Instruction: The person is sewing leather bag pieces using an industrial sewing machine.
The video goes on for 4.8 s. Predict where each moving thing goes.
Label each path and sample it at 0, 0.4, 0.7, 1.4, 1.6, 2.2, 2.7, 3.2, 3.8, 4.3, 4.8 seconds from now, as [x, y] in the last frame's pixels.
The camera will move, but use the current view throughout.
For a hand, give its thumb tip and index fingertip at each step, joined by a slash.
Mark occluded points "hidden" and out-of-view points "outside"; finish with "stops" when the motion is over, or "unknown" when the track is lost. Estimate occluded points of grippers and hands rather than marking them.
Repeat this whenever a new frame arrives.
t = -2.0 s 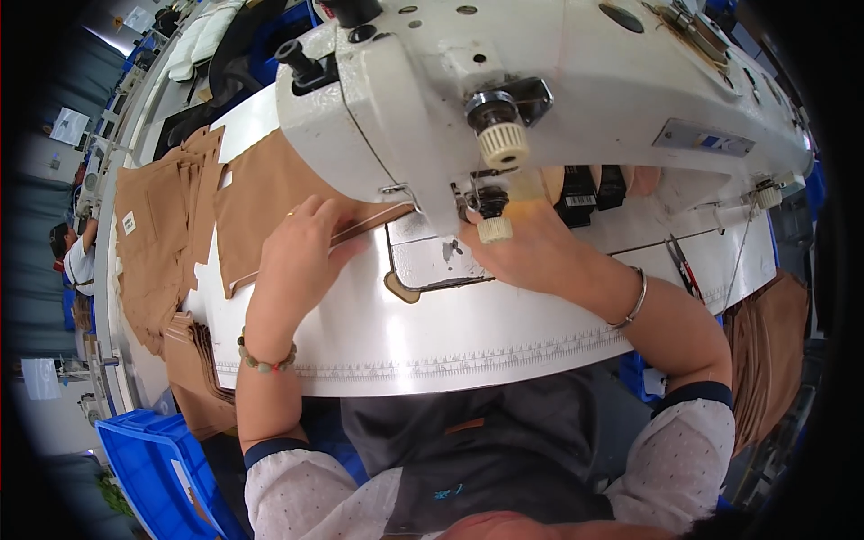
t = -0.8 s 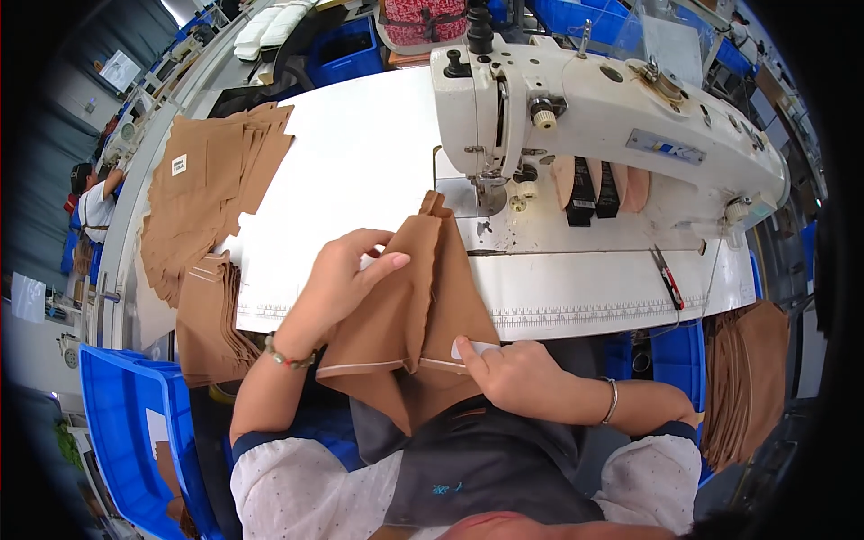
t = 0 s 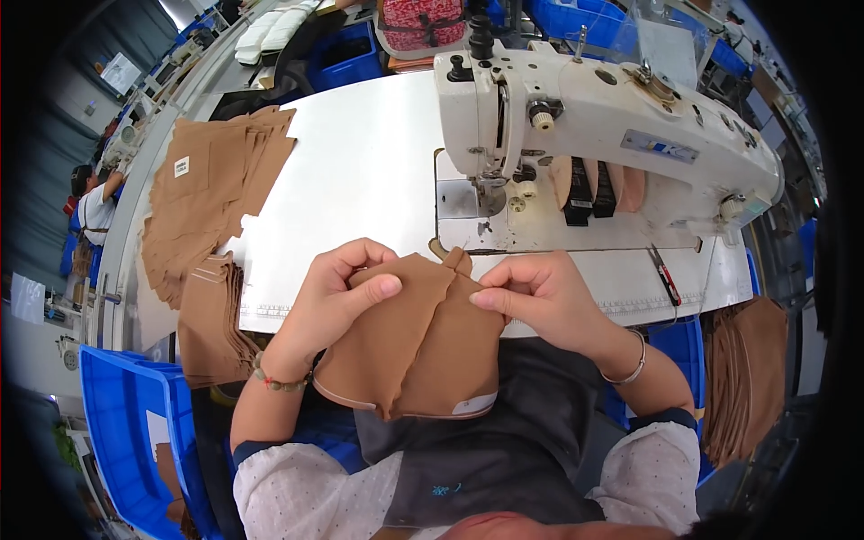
brown fabric piece with white trim: [412, 335] [379, 352] [293, 321] [397, 260] [399, 257] [398, 252] [379, 226] [384, 217] [378, 216] [366, 190] [360, 190]
left hand: [402, 279]/[390, 275] [351, 295]/[354, 300] [293, 236]/[289, 239] [467, 207]/[454, 197] [460, 205]/[458, 192] [465, 198]/[463, 179] [465, 257]/[472, 225] [453, 274]/[463, 245] [459, 249]/[479, 218] [456, 209]/[453, 208] [452, 202]/[456, 189]
right hand: [477, 299]/[476, 301] [424, 377]/[410, 360] [377, 344]/[369, 325] [479, 282]/[470, 264] [481, 279]/[475, 260] [487, 269]/[480, 254] [484, 264]/[479, 248] [488, 270]/[481, 256] [493, 274]/[491, 256] [490, 248]/[492, 244] [488, 250]/[481, 234]

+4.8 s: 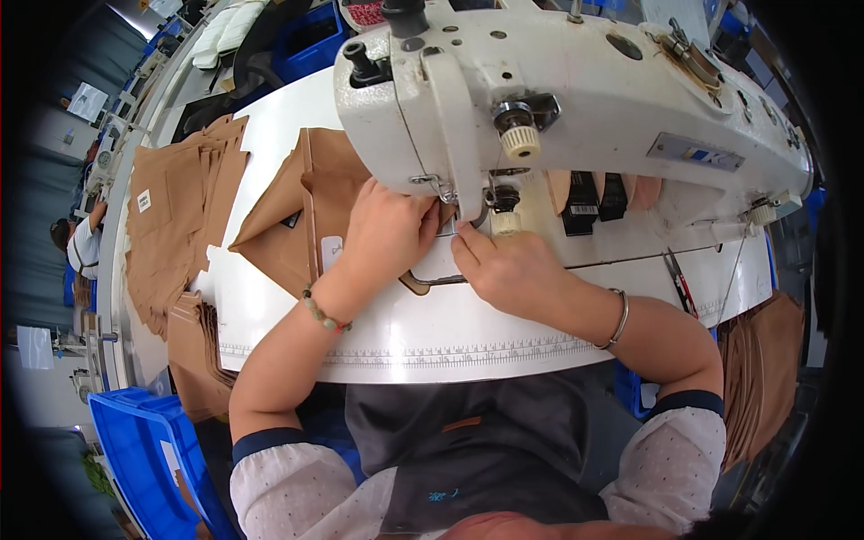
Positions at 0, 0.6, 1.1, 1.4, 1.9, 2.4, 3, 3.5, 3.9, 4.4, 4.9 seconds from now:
brown fabric piece with white trim: [317, 209] [268, 151] [329, 204] [310, 214] [361, 313] [351, 326] [357, 346] [257, 325] [367, 283] [370, 282] [375, 275]
left hand: [428, 208]/[432, 193] [182, 166]/[177, 168] [352, 243]/[338, 224] [332, 227]/[333, 237] [353, 298]/[346, 312] [303, 290]/[288, 304] [315, 303]/[322, 307] [283, 223]/[286, 212] [426, 213]/[431, 197] [435, 212]/[437, 185] [455, 199]/[457, 166]
right hand: [476, 262]/[465, 244] [484, 261]/[471, 240] [481, 255]/[467, 235] [469, 268]/[459, 247] [384, 305]/[381, 292] [404, 326]/[414, 311] [415, 330]/[405, 314] [351, 341]/[332, 330] [468, 299]/[477, 297] [474, 308]/[482, 306] [478, 297]/[488, 298]

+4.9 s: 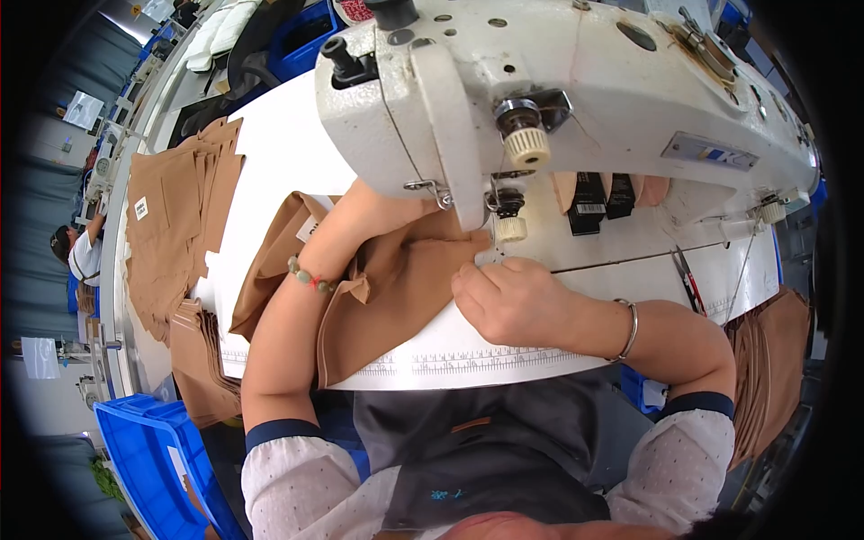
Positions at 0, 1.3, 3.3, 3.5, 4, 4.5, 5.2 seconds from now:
brown fabric piece with white trim: [371, 281] [334, 274] [321, 325] [321, 323] [302, 323] [381, 318] [451, 302]
left hand: [451, 200]/[453, 165] [444, 265]/[447, 224] [243, 366]/[231, 347] [259, 359]/[247, 344] [213, 341]/[219, 313] [200, 325]/[209, 315] [292, 268]/[262, 251]
right hand: [479, 299]/[489, 300] [482, 297]/[479, 278] [420, 289]/[401, 277] [393, 288]/[375, 269] [418, 288]/[416, 273] [617, 264]/[602, 261] [443, 378]/[424, 353]

